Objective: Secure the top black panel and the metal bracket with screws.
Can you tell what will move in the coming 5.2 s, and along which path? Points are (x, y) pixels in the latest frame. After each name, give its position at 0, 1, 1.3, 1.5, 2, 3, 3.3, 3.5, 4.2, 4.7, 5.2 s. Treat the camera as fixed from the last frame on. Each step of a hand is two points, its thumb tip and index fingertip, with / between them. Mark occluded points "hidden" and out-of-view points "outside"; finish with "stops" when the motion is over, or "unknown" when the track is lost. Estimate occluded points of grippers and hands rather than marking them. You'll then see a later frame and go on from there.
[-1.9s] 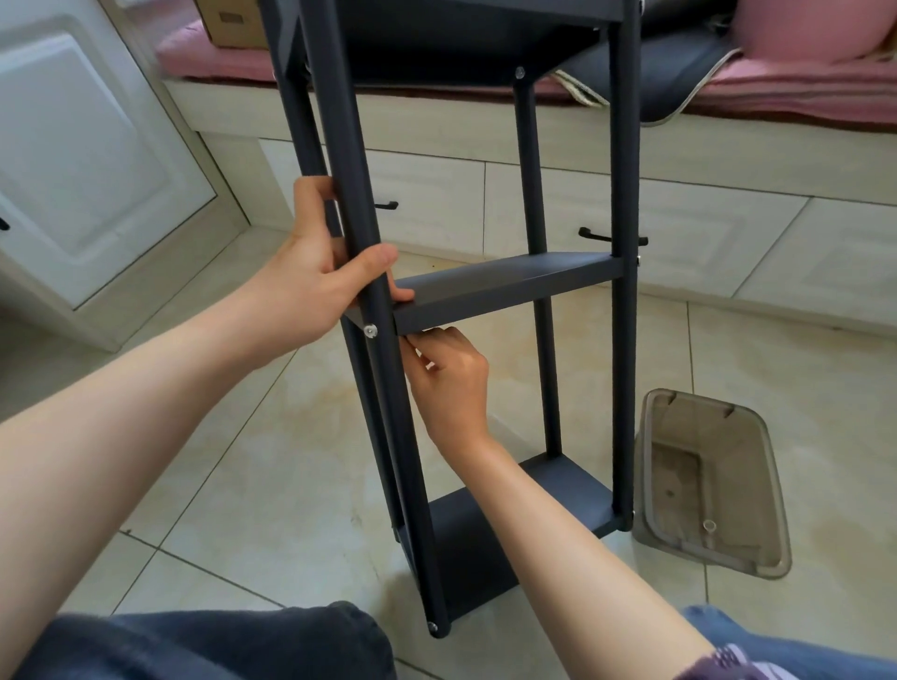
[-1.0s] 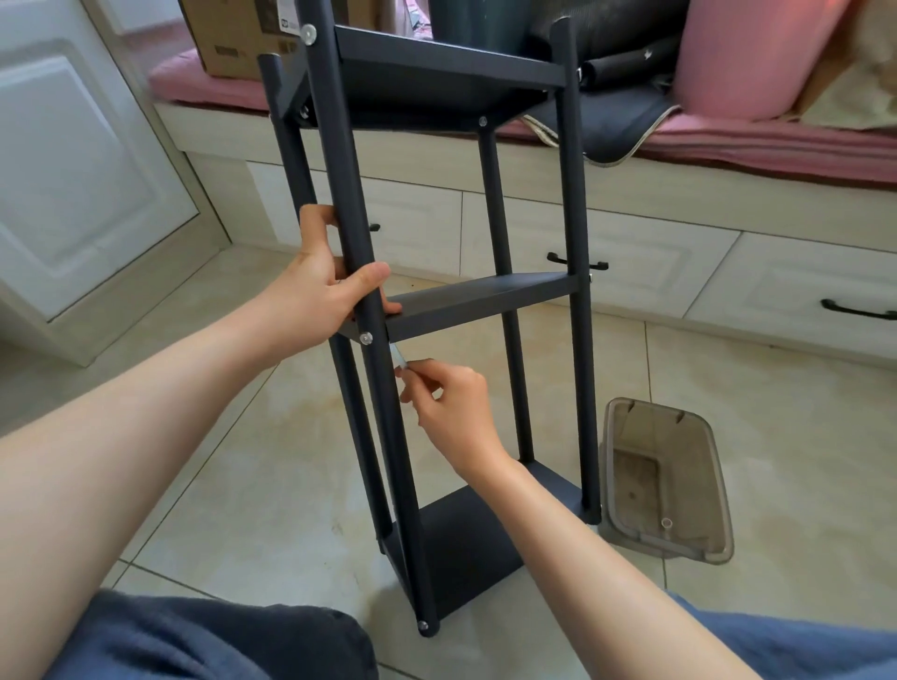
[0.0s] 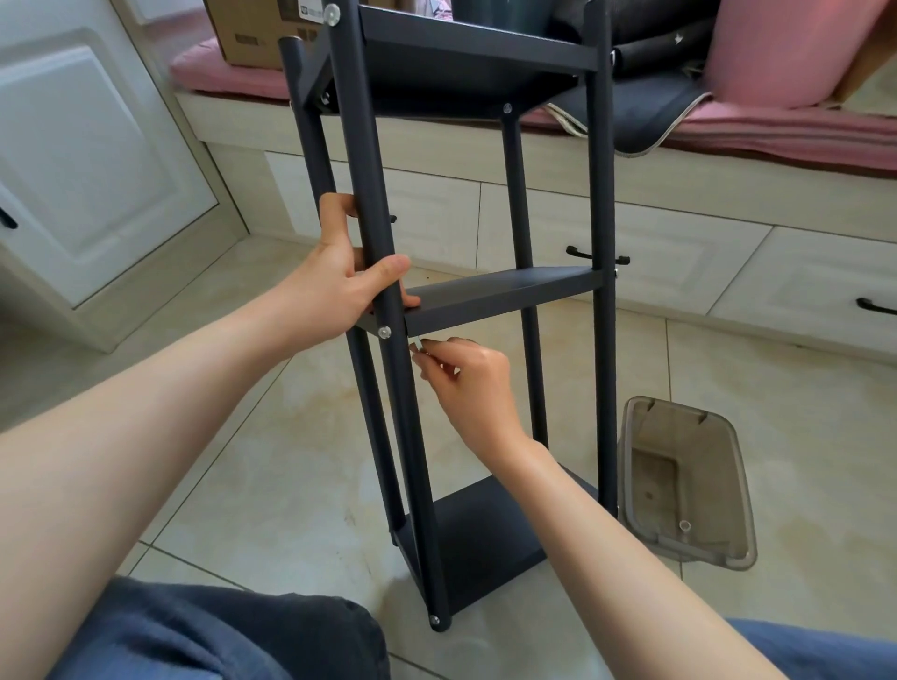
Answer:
black three-tier shelf rack: (476, 296) (481, 295) (482, 295) (483, 296) (471, 306) (448, 274) (457, 276) (454, 274) (460, 271) (459, 266) (460, 263)
small silver wrench: (418, 349) (417, 347) (417, 346) (428, 355) (457, 361) (539, 306) (549, 309) (558, 309) (578, 296) (486, 329) (440, 329)
left hand: (401, 250)/(375, 215) (404, 248)/(376, 217) (404, 247)/(376, 214) (410, 251)/(382, 214) (435, 242)/(398, 203) (338, 181)/(305, 171) (389, 250)/(387, 259) (386, 256)/(390, 271) (422, 240)/(419, 242) (421, 234)/(416, 231) (426, 233)/(419, 229)
right hand: (422, 352)/(419, 359) (413, 335)/(412, 345) (423, 358)/(413, 358) (436, 372)/(417, 386) (458, 383)/(441, 403) (537, 333)/(532, 349) (548, 330)/(536, 347) (557, 329)/(545, 345) (583, 314)/(564, 325) (499, 347)/(487, 362) (444, 345)/(432, 355)

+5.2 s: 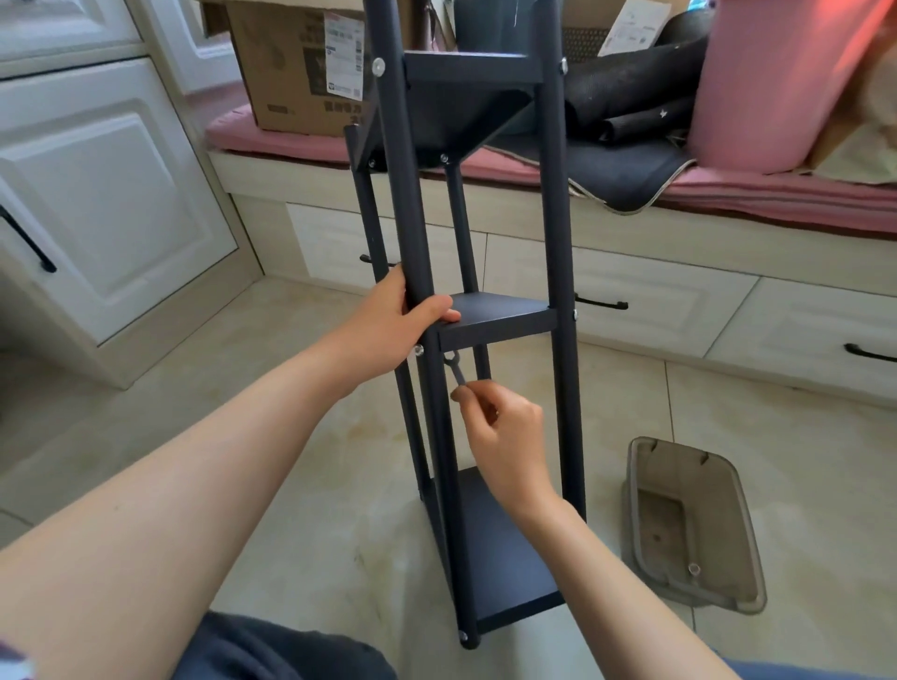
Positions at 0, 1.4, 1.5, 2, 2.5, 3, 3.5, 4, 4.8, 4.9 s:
small silver wrench: (458, 374) (458, 358) (456, 359) (446, 355) (465, 362) (464, 352) (449, 354) (454, 353) (462, 351) (463, 352)
right hand: (462, 389)/(451, 398) (464, 372)/(453, 371) (459, 372)/(448, 374) (434, 367)/(419, 374) (469, 378)/(461, 384) (467, 357)/(464, 368) (446, 363)/(443, 367) (440, 356)/(428, 356) (471, 364)/(457, 369) (469, 363)/(457, 367)

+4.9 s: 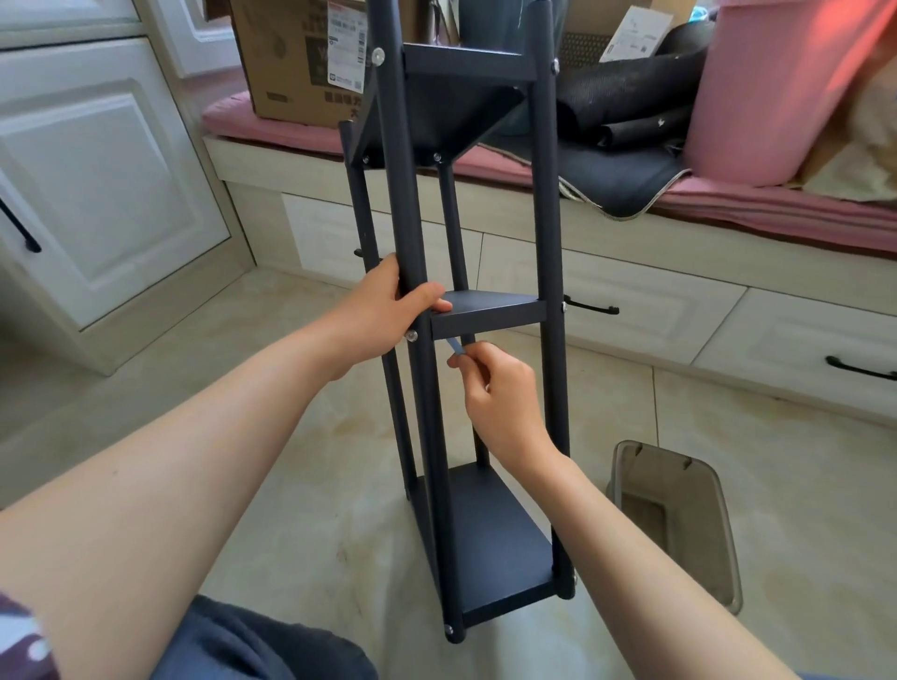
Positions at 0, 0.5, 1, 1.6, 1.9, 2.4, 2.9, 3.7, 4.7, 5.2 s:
black three-tier shelf rack: (469, 311) (467, 310) (470, 311) (472, 311) (471, 314) (471, 325) (458, 330) (456, 320) (466, 341) (497, 336)
small silver wrench: (457, 348) (453, 348) (441, 351) (440, 348) (464, 369) (467, 396) (495, 390) (567, 355) (615, 375) (637, 384)
left hand: (445, 278)/(434, 276) (443, 277)/(434, 274) (442, 277)/(433, 275) (443, 280)/(433, 275) (447, 281)/(435, 279) (452, 304)/(438, 290) (470, 296)/(443, 284) (314, 314)/(294, 318) (360, 324)/(358, 294) (460, 311)/(440, 284)
right hand: (462, 359)/(451, 363) (457, 361)/(446, 362) (432, 364)/(417, 370) (432, 359)/(417, 365) (460, 386)/(447, 407) (463, 411)/(434, 423) (493, 414)/(483, 433) (557, 388)/(557, 391) (574, 410)/(572, 416) (630, 398)/(608, 401)

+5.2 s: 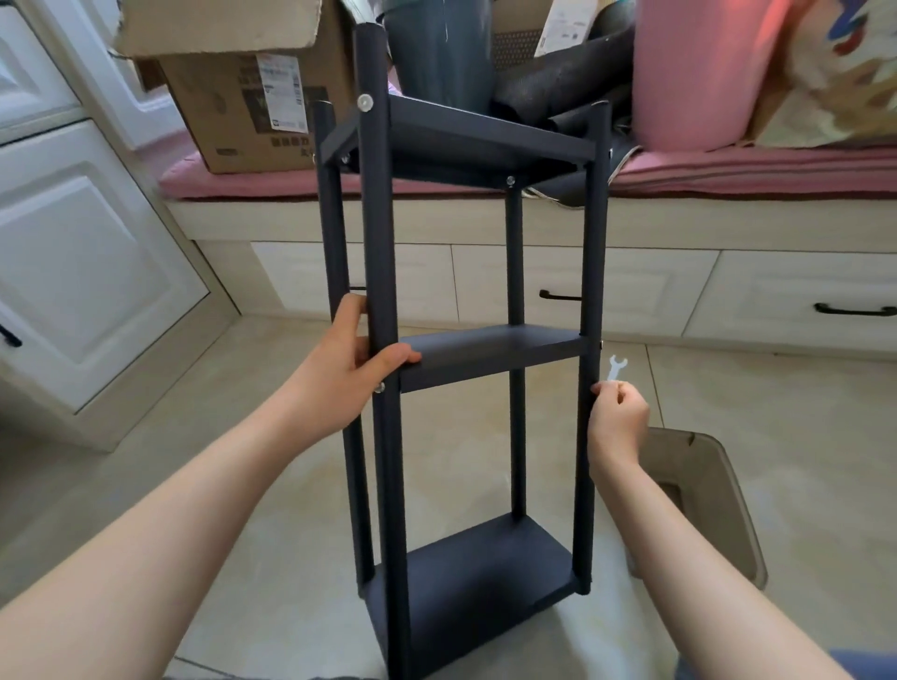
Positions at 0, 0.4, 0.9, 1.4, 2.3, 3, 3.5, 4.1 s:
black three-tier shelf rack: (462, 353) (478, 354) (453, 352) (443, 360) (453, 352) (459, 353) (453, 351) (464, 356)
small silver wrench: (614, 373) (515, 400) (436, 405) (421, 397) hidden (435, 390) (432, 383) hidden
left hand: (412, 341)/(389, 317) (442, 336)/(414, 310) (428, 337)/(402, 300) (418, 341)/(393, 305) (428, 332)/(400, 304) (426, 331)/(397, 299) (420, 332)/(394, 301) (428, 341)/(399, 312)
right hand: (610, 388)/(589, 395) (513, 419)/(493, 430) (440, 420)/(423, 433) (426, 407)/(410, 418) (403, 399)/(397, 398) (442, 402)/(437, 424) (435, 392)/(425, 399) (421, 394)/(412, 388)

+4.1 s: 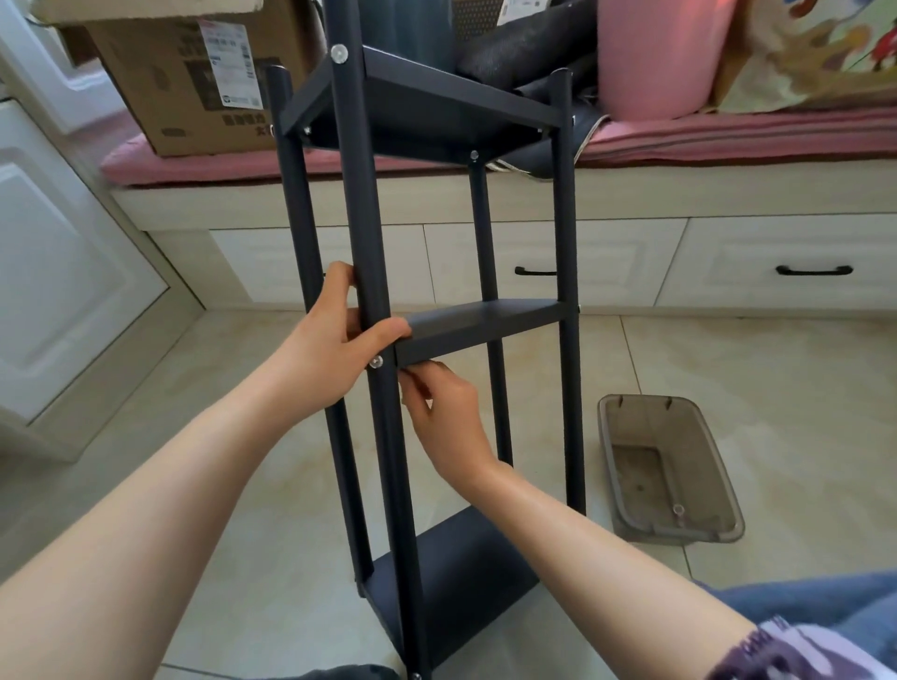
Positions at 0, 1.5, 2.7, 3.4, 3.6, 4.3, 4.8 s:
black three-tier shelf rack: (446, 329) (428, 349) (444, 349) (453, 347) (457, 348) (490, 350) (505, 344)
small silver wrench: hidden (392, 381) hidden (399, 385) (422, 392) (627, 397) (646, 446)
left hand: (408, 316)/(375, 288) (379, 329)/(352, 308) (393, 323)/(370, 298) (399, 320)/(381, 297) (407, 320)/(384, 293) (424, 324)/(405, 286) (420, 319)/(406, 283)
right hand: (403, 373)/(394, 369) (404, 390)/(390, 392) (388, 385)/(386, 390) (401, 390)/(397, 408) (428, 412)/(427, 423) (652, 419)/(659, 427) (665, 457)/(680, 472)

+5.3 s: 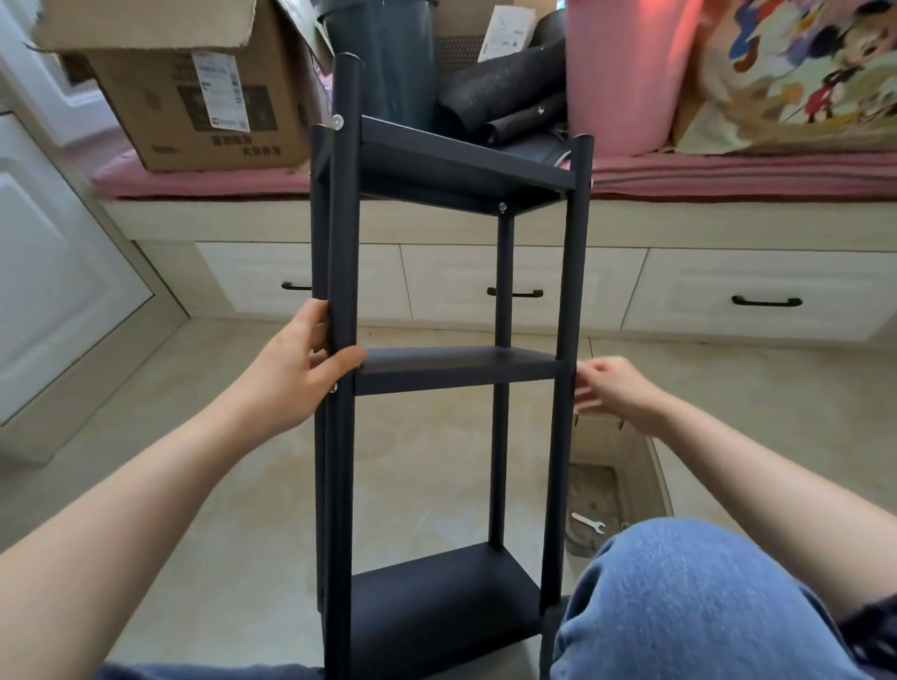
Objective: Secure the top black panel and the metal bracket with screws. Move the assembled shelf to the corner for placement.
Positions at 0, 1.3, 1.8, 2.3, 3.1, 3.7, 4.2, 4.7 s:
black three-tier shelf rack: (442, 367) (382, 288) (355, 221) (342, 184) outside hidden hidden hidden
left hand: (361, 343)/(354, 309) (289, 327)/(283, 303) (246, 208)/(251, 203) (232, 191)/(229, 213) outside unknown
right hand: (575, 364)/(564, 386) (474, 263)/(475, 236) (488, 225)/(478, 202) (459, 136)/(481, 158) outside unknown

